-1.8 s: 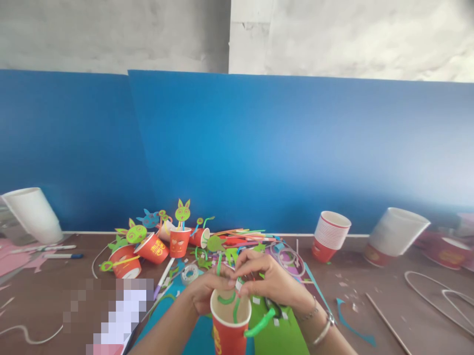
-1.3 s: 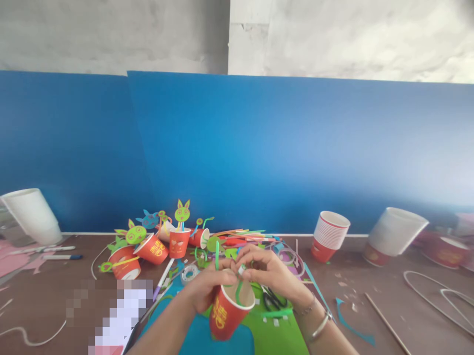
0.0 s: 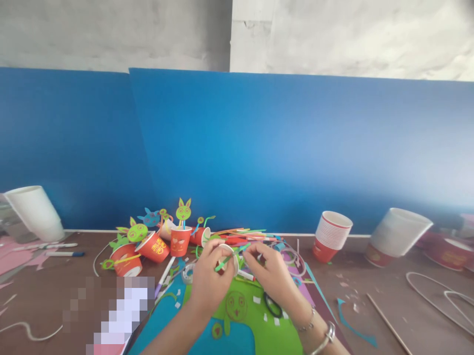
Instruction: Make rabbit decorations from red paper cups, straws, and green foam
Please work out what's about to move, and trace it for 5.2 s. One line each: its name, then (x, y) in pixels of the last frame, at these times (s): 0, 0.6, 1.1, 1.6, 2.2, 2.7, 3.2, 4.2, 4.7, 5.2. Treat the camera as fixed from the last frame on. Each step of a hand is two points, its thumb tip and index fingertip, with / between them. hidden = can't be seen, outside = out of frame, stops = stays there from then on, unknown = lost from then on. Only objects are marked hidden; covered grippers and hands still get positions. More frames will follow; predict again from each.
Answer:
red paper cup with green straws: (222, 262) (210, 259) (208, 263) (219, 278) (225, 289) (215, 281) (213, 272) (230, 296) (233, 301) (234, 302)
green foam rabbit face: (236, 306) (236, 306) (236, 306) (236, 306) (236, 306) (236, 306) (233, 303) (240, 253) (241, 258) (241, 259)
left hand: (229, 258)/(233, 258) (226, 260)/(233, 258) (227, 264)/(235, 260) (230, 255)/(228, 253) (238, 268)/(236, 265) (231, 257)/(226, 257) (220, 244)/(216, 245) (239, 266)/(232, 265) (241, 273)/(236, 267) (245, 272)/(238, 267)
right hand: (243, 252)/(242, 260) (235, 257)/(235, 269) (242, 263)/(242, 269) (256, 252)/(257, 261) (240, 258)/(239, 264) (244, 248)/(239, 237) (247, 308)/(234, 288) (248, 251)/(243, 253) (250, 253)/(239, 249) (249, 253)/(237, 248)

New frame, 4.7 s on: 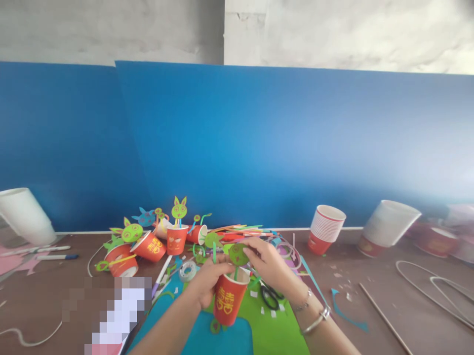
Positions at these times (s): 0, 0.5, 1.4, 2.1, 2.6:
red paper cup with green straws: (230, 297) (231, 298) (232, 295) (230, 299) (228, 286)
green foam rabbit face: (238, 254) (237, 255) (237, 251) (239, 252) (228, 242)
left hand: (238, 269)/(234, 263) (242, 268)/(235, 263) (240, 260)/(241, 259) (240, 259)/(230, 265) (231, 250)/(226, 254)
right hand: (247, 249)/(236, 246) (246, 249)/(234, 245) (244, 258)/(243, 263) (240, 259)/(249, 266) (242, 251)/(239, 243)

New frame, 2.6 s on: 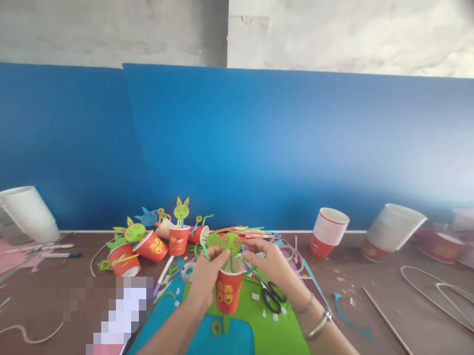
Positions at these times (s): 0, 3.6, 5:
red paper cup with green straws: (230, 288) (214, 277) (218, 280)
green foam rabbit face: (231, 244) (225, 252) hidden
left hand: (233, 251)/(228, 255) (213, 245)/(208, 238) (221, 255)/(225, 246)
right hand: (244, 252)/(241, 244) (226, 335)/(221, 326) (238, 302)/(232, 305)

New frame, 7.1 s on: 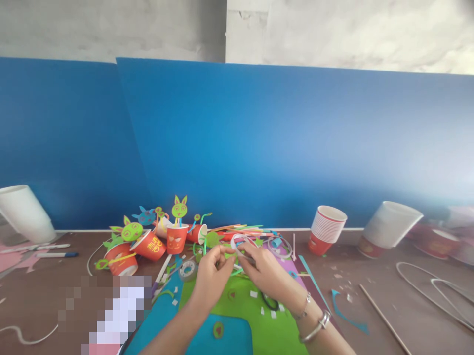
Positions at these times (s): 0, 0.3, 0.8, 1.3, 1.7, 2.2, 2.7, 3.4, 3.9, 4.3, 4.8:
green foam rabbit ear: (229, 255) (228, 254) (227, 251) (220, 242) (228, 252) (214, 260) (222, 259) (228, 258) stops
thin white tape roll: (241, 246) (238, 248) (238, 251) (276, 246) (281, 250) stops
left hand: (234, 258)/(234, 257) (232, 254)/(231, 259) (233, 258)/(231, 264) (217, 238)/(219, 244) (229, 247)/(230, 253) (218, 245)/(223, 242) (225, 243)/(233, 248) (229, 250)/(223, 257) (230, 251)/(224, 259) (231, 251)/(225, 259) (232, 252)/(227, 261)
right hand: (242, 257)/(238, 262) (242, 255)/(237, 266) (237, 258)/(243, 274) (273, 247)/(270, 251) (238, 245)/(240, 255) (240, 257)/(239, 262) (232, 265)/(232, 255) (230, 260)/(234, 267) (230, 259)/(235, 266) (229, 261)/(233, 262) (229, 259)/(234, 267)

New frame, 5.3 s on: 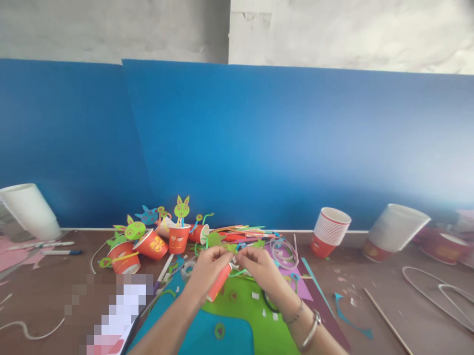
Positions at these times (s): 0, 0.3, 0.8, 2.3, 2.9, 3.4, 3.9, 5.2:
red paper cup with green straws: (218, 281) (218, 281) (218, 281) (218, 281) (218, 281) (218, 281) (218, 281) (233, 280)
green foam rabbit ear: (233, 256) (230, 254) (234, 254) (235, 254) (235, 254) (236, 255) (234, 254) (254, 244)
left hand: (233, 253)/(229, 263) (229, 250)/(227, 260) (231, 254)/(231, 262) (231, 255)/(232, 263) (230, 256)/(232, 264) (231, 251)/(229, 261) (233, 260)/(229, 266) (232, 292)/(239, 245)
right hand: (236, 256)/(237, 266) (240, 252)/(237, 255) (237, 256)/(236, 266) (238, 257)/(237, 269) (238, 257)/(236, 268) (243, 259)/(242, 268) (241, 259)/(235, 262) (256, 243)/(255, 246)

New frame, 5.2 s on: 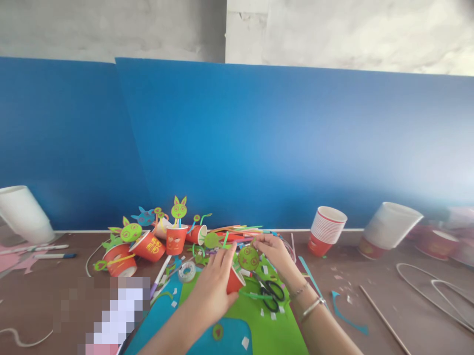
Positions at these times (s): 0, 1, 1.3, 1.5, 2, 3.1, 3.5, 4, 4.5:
red paper cup with green straws: (231, 281) (233, 281) (238, 284) (236, 299) (235, 304) (195, 302) (188, 308) (186, 295) (186, 295)
green foam rabbit face: (249, 258) (249, 258) (251, 259) (251, 260) (244, 260) (204, 264) (202, 264) stops
green foam rabbit ear: (252, 244) (252, 242) (253, 243) (253, 243) (241, 247) (201, 252) (199, 252) stops
thin white tape roll: (280, 251) (280, 251) (280, 251) (280, 251) (280, 251) (280, 251) (276, 249) (259, 242) (243, 247)
left hand: (230, 292)/(236, 245) (232, 293)/(235, 245) (243, 300)/(238, 246) (245, 285)/(224, 234) (235, 265)/(233, 273) (196, 262)/(190, 256) (218, 262)/(221, 260) (237, 270)/(243, 246) (235, 268)/(240, 247)
right hand: (253, 243)/(253, 246) (247, 245)/(250, 239) (250, 247)/(251, 236) (252, 249)/(251, 236) (245, 248)/(243, 237) (245, 289)/(242, 295) (283, 261)/(274, 260) (260, 255)/(256, 252) (246, 260)/(240, 258)

